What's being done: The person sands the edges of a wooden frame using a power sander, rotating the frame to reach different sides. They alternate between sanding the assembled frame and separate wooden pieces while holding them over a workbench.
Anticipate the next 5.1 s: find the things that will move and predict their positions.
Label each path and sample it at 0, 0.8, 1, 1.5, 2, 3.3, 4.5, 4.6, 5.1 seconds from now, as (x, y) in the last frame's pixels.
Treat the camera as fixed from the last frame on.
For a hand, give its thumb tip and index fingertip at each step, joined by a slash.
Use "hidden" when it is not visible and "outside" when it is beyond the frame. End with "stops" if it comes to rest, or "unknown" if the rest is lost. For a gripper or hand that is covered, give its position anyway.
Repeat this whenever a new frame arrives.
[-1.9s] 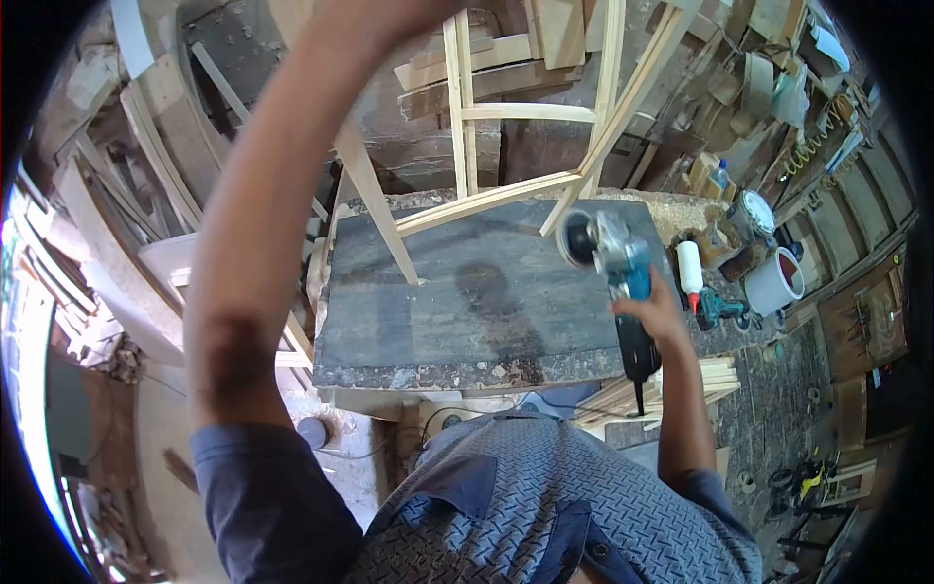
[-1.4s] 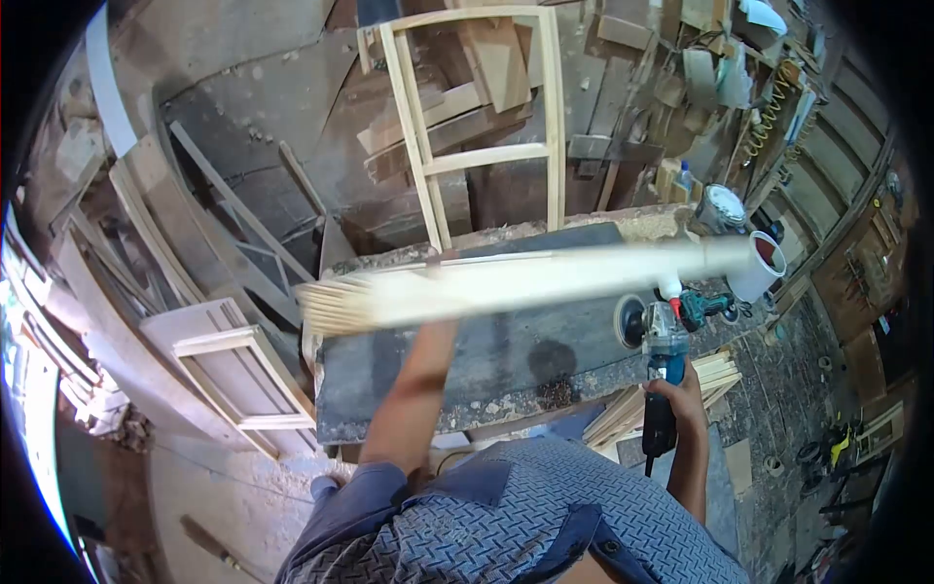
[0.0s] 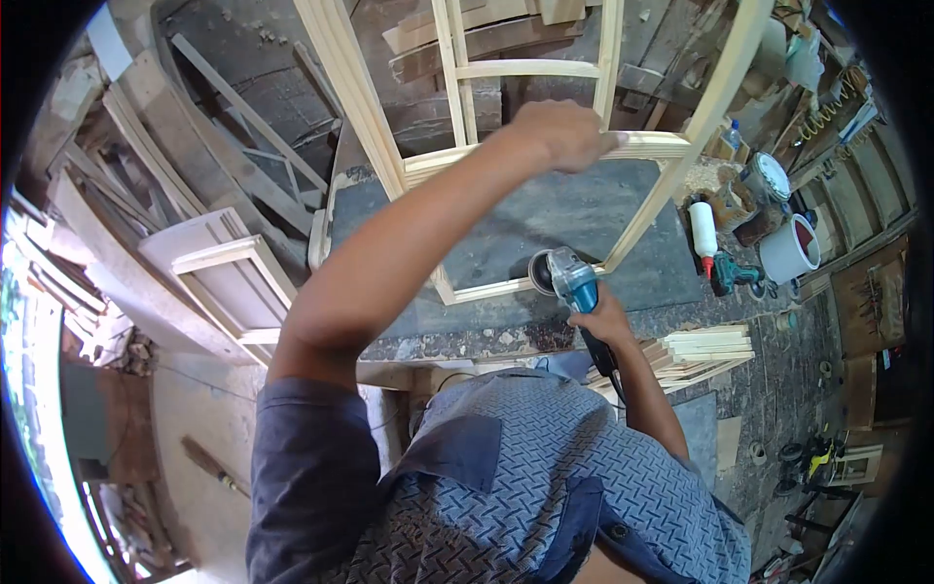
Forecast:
teal angle grinder sander: (578, 292) (498, 298) (498, 299) (574, 291) (603, 287) (601, 292) (607, 335) (614, 363) (633, 443)
curved wooden frame with crossbar: (543, 149) (541, 168) (541, 170) (542, 162) (542, 159) (539, 162) (542, 161) (543, 162) (565, 192)
left hand: (620, 137)/(584, 131) (587, 142)/(561, 166) (586, 143)/(559, 168) (598, 160)/(557, 167) (600, 160)/(553, 164) (601, 163)/(562, 163) (589, 172)/(572, 150) (591, 177)/(598, 151) (509, 227)/(531, 189)
right hand: (573, 320)/(589, 287) (503, 330)/(521, 280) (503, 329)/(518, 280) (568, 320)/(591, 288) (595, 312)/(616, 285) (594, 317)/(616, 290) (590, 363)/(615, 335) (593, 388)/(618, 361) (609, 466)/(636, 439)

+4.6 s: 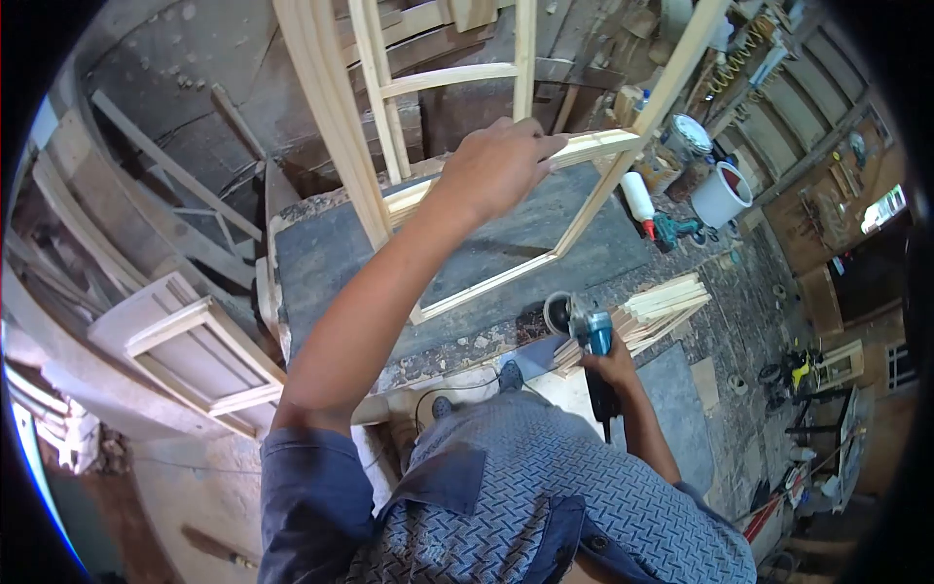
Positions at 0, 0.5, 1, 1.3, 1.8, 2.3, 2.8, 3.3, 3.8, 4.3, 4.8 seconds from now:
teal angle grinder sander: (593, 336) (634, 401) (659, 456) (665, 446) (647, 406) (646, 357) (652, 322) (646, 310) (605, 268) (487, 226) (568, 172)
curved wooden frame with crossbar: (508, 164) (524, 173) (552, 185) (538, 183) (507, 153) (312, 148) (261, 188) (453, 88) (504, 164) (503, 174) (488, 177)
left hand: (556, 170)/(555, 145) (493, 229)/(509, 190) (536, 222)/(566, 191) (601, 207)/(621, 180) (485, 191)/(531, 147) (299, 190)/(295, 125) (257, 71)/(254, 36) (278, 9)/(243, 42) (431, 133)/(422, 146) (420, 173)/(412, 181) (414, 158)/(409, 175)
right hand: (581, 364)/(595, 334) (619, 428)/(634, 398) (644, 483)/(656, 454) (649, 469)/(662, 444) (631, 427)/(646, 404) (630, 375)/(642, 355) (641, 343)/(650, 324) (637, 334)/(642, 313) (604, 305)/(608, 266) (505, 272)/(504, 204) (567, 202)/(576, 164)

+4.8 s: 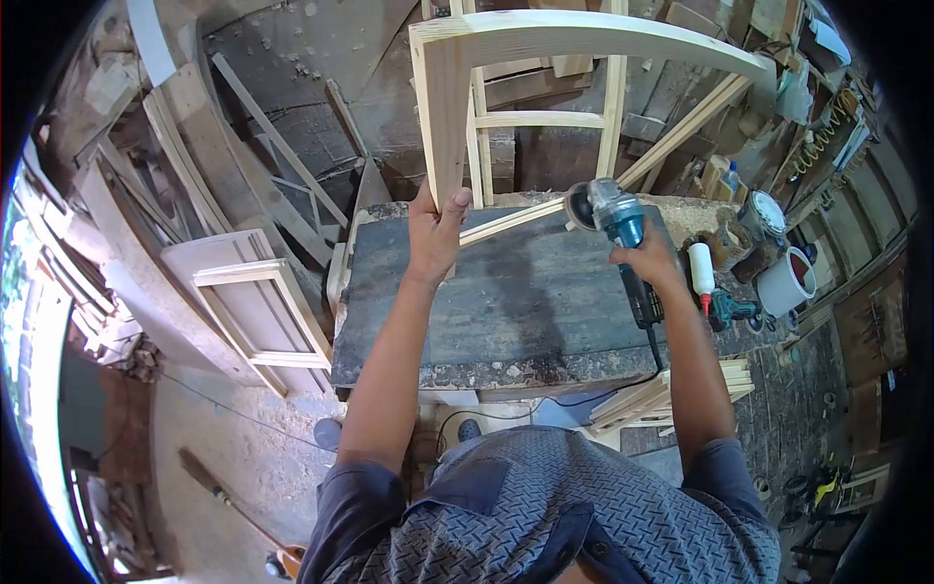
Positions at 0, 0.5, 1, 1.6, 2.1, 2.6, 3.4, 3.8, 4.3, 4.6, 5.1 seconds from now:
teal angle grinder sander: (622, 226) (544, 280) (651, 375) (676, 419) (681, 404) (640, 384) (557, 343) (577, 369) (638, 452) (635, 487) (665, 434)
curved wooden frame with crossbar: (533, 213) (532, 204) (518, 179) (522, 184) (520, 262) (353, 327) (260, 365) (257, 325) stops
left hand: (462, 183)/(461, 197) (447, 155)/(448, 176) (502, 217)/(500, 178) (592, 181)/(577, 137) outside unknown
right hand: (614, 255)/(632, 220) (555, 327)/(564, 268) (638, 406)/(660, 365) (656, 448)/(677, 418) (666, 438)/(678, 409) unknown

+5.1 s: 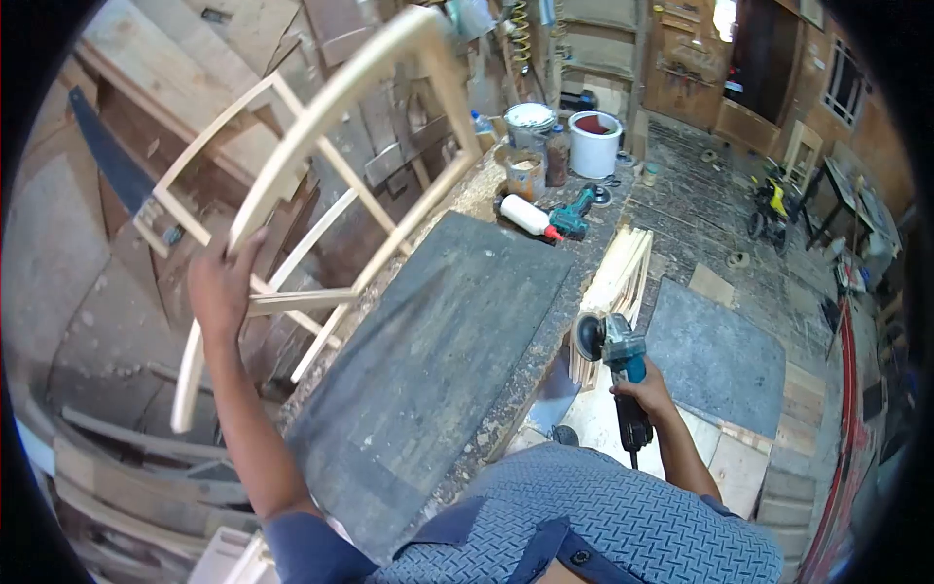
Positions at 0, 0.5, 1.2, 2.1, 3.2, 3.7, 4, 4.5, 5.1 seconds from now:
teal angle grinder sander: (625, 359) (559, 350) (513, 340) (545, 289) (479, 375) (531, 306) (543, 288) (511, 372) (422, 459)
curved wooden frame with crossbar: (299, 299) (425, 390) (414, 387) (414, 385) (414, 389) (413, 387) (416, 385) (408, 389) (389, 409)
left hand: (265, 235)/(245, 241) (438, 296)/(404, 299) (397, 372)/(363, 373) (395, 367)/(364, 368) (392, 371)/(358, 366) (397, 366)/(350, 359) (398, 366)/(348, 359) (367, 407)/(330, 389) (308, 466)/(293, 450)
right hand: (613, 391)/(624, 366) (562, 380)/(558, 346) (530, 362)/(525, 323) (554, 313)/(552, 281) (500, 395)/(491, 359) (544, 330)/(540, 297) (551, 309)/(548, 279) (529, 391)/(521, 354) (443, 478)/(431, 437)

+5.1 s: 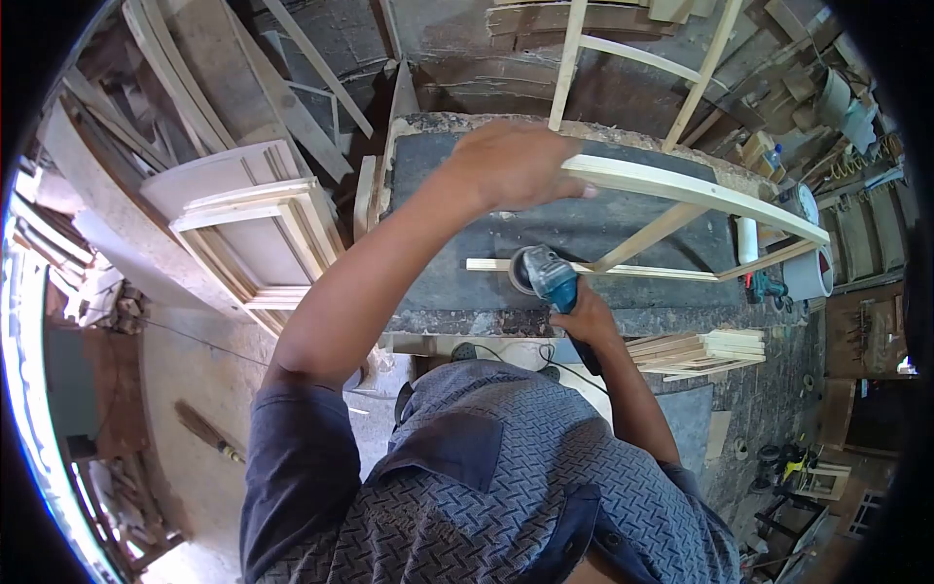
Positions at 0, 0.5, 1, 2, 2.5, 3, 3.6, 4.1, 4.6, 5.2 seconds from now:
teal angle grinder sander: (555, 285) (516, 277) (591, 286) (555, 281) (641, 359) (720, 387) (721, 358) (639, 294) (692, 278) (627, 295)
curved wooden frame with crossbar: (647, 237) (639, 228) (654, 222) (649, 229) (682, 236) (637, 192) (777, 211) (757, 204) (749, 192) (745, 199)
left hand: (594, 195)/(564, 160) (589, 193)/(562, 161) (593, 190)/(567, 149) (593, 191)/(565, 153) (607, 197)/(578, 134) (649, 226)/(635, 218) (801, 226)/(772, 201) (784, 224)/(764, 199) (778, 210)/(761, 190) (780, 214)/(763, 193)
right hand: (554, 318)/(579, 279) (517, 312)/(541, 269) (580, 316)/(615, 284) (550, 315)/(573, 281) (628, 390)/(652, 353) (707, 411)/(718, 388) (708, 383)/(720, 359) (644, 327)/(657, 288) (685, 301)/(701, 278) (626, 323)/(643, 282)

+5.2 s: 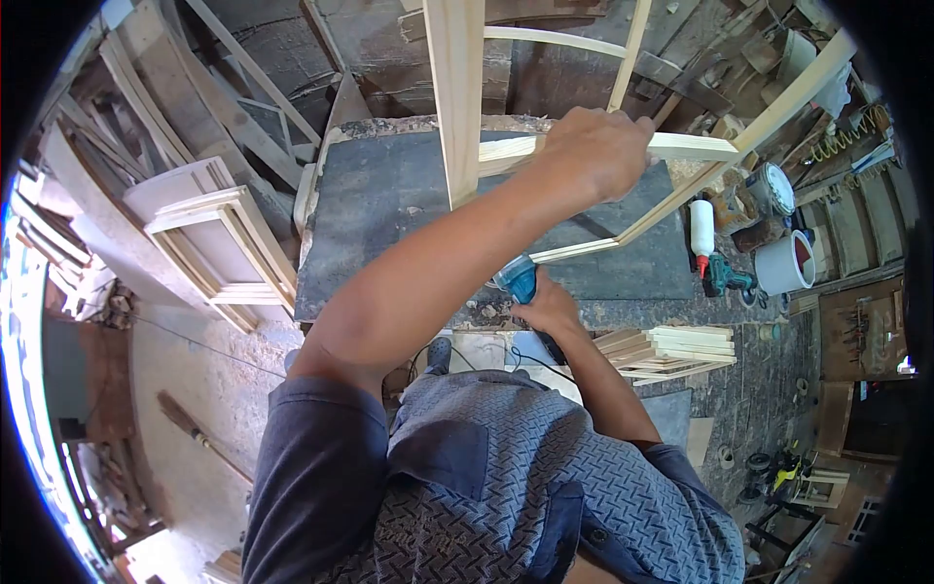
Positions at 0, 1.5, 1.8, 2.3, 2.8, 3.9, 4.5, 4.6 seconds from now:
teal angle grinder sander: (520, 282) (610, 263) (576, 270) (587, 296) (642, 336) (677, 365) (653, 422) (655, 441)
curved wooden frame with crossbar: (601, 146) (604, 138) (605, 137) (607, 131) (654, 126) (675, 167) (706, 341) (720, 414)
left hand: (653, 155)/(634, 137) (651, 149)/(629, 131) (650, 150)/(629, 131) (650, 148)/(626, 129) (611, 139)/(605, 69) outside/(500, 41) (522, 385)/(517, 240) (537, 519)/(544, 342)
right hand: (515, 312)/(542, 268) (600, 289)/(624, 264) (571, 301)/(594, 272) (578, 332)/(602, 295) (621, 361)/(642, 333) (652, 397)/(676, 361) (625, 457)/(656, 413) (624, 472)/(660, 427)

